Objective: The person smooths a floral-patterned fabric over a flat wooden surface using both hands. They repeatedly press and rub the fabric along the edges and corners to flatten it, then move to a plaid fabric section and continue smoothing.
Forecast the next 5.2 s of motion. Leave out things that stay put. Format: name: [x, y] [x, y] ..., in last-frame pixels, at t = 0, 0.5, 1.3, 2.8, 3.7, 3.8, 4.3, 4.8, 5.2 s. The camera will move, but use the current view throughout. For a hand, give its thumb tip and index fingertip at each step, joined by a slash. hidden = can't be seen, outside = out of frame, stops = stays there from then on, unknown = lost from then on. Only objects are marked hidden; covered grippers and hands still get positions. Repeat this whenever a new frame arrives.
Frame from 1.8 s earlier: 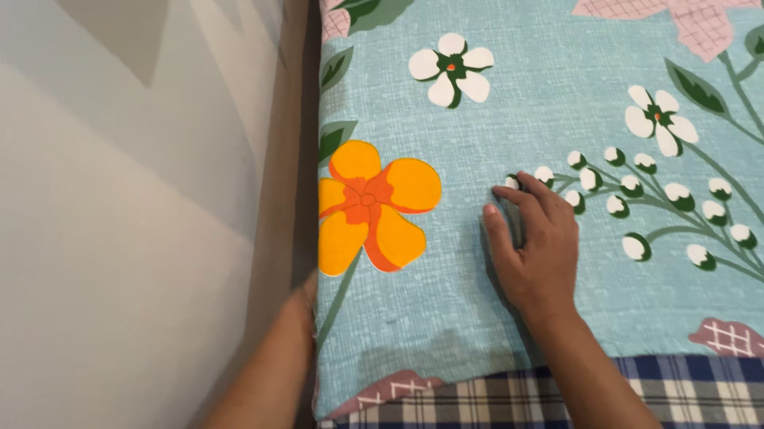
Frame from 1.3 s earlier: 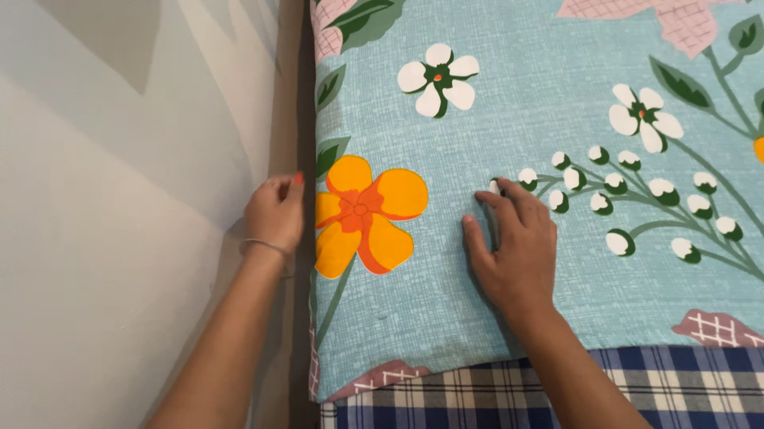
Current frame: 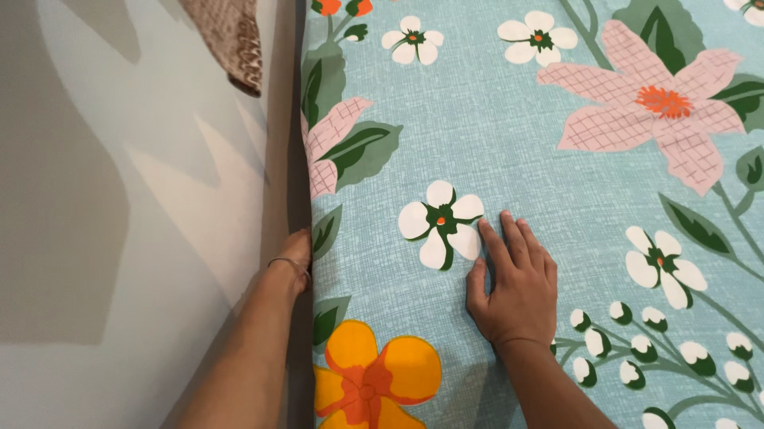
light blue floral bedsheet: [531, 214] [534, 243] [547, 232] [531, 236] [560, 189] [561, 184] [525, 120] [540, 122] [561, 116]
left hand: [311, 223]/[327, 230] [297, 228]/[310, 231] [291, 204]/[337, 215] [305, 236]/[306, 253] [385, 170]/[334, 141] [384, 169]/[335, 141] [385, 170]/[336, 138] [384, 170]/[336, 139] [385, 131]/[338, 104]
right hand: [479, 261]/[482, 219] [478, 260]/[480, 218] [480, 262]/[484, 220] [480, 262]/[485, 219] [481, 260]/[486, 218] [481, 259]/[487, 216] [507, 219]/[520, 185] [496, 157]/[522, 121] [509, 153]/[524, 118]

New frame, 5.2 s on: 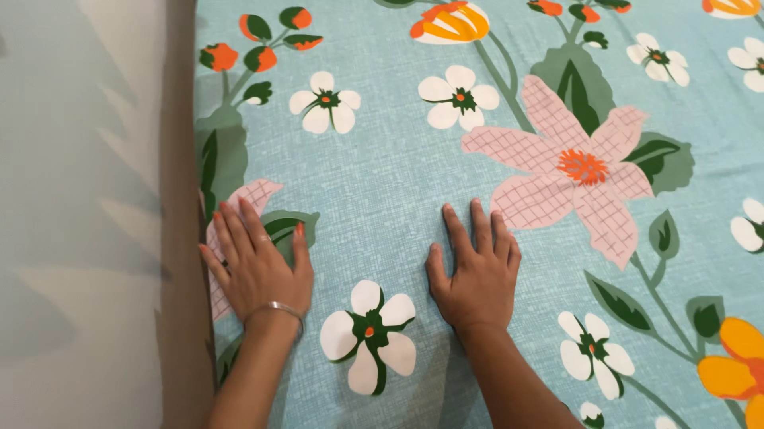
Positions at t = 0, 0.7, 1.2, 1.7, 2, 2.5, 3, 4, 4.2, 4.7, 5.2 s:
light blue floral bedsheet: [483, 214] [472, 191] [465, 192] [464, 188] [467, 185] [464, 170] [425, 160] [431, 168] [430, 167] [440, 180] [445, 175]
left hand: [297, 231]/[238, 203] [195, 184]/[245, 199] [208, 192]/[234, 195] [202, 216]/[206, 211] [210, 205]/[226, 214] [195, 207]/[225, 208] [157, 180]/[252, 187] [186, 197]/[223, 208] [166, 168]/[256, 183] [191, 146]/[201, 156] [195, 127]/[231, 141]
right hand: [435, 252]/[447, 212] [440, 255]/[449, 215] [441, 257]/[449, 215] [446, 259]/[451, 218] [445, 260]/[451, 219] [445, 260]/[451, 218] [379, 238]/[395, 202] [350, 216]/[354, 185] stops

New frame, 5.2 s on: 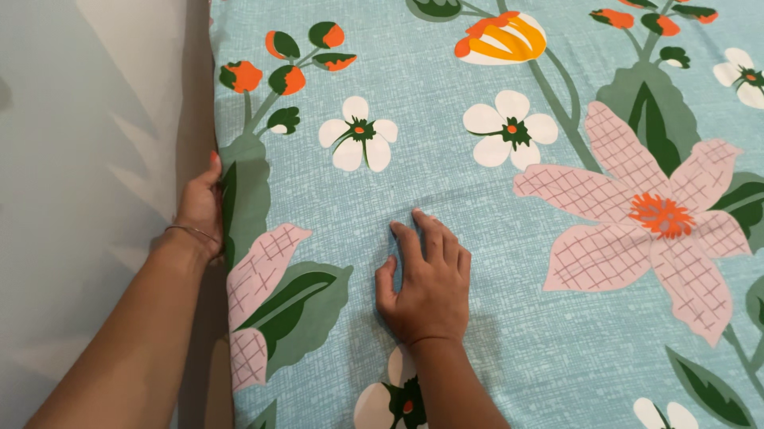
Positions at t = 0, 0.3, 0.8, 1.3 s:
light blue floral bedsheet: [495, 214] [489, 208] [489, 171] [464, 134]
left hand: [218, 154]/[255, 165] [230, 156]/[202, 138] [322, 157]/[276, 121] [284, 109]/[234, 81]
right hand: [394, 262]/[398, 228] [393, 260]/[398, 226] [550, 220]/[556, 188] [410, 126]/[428, 84]

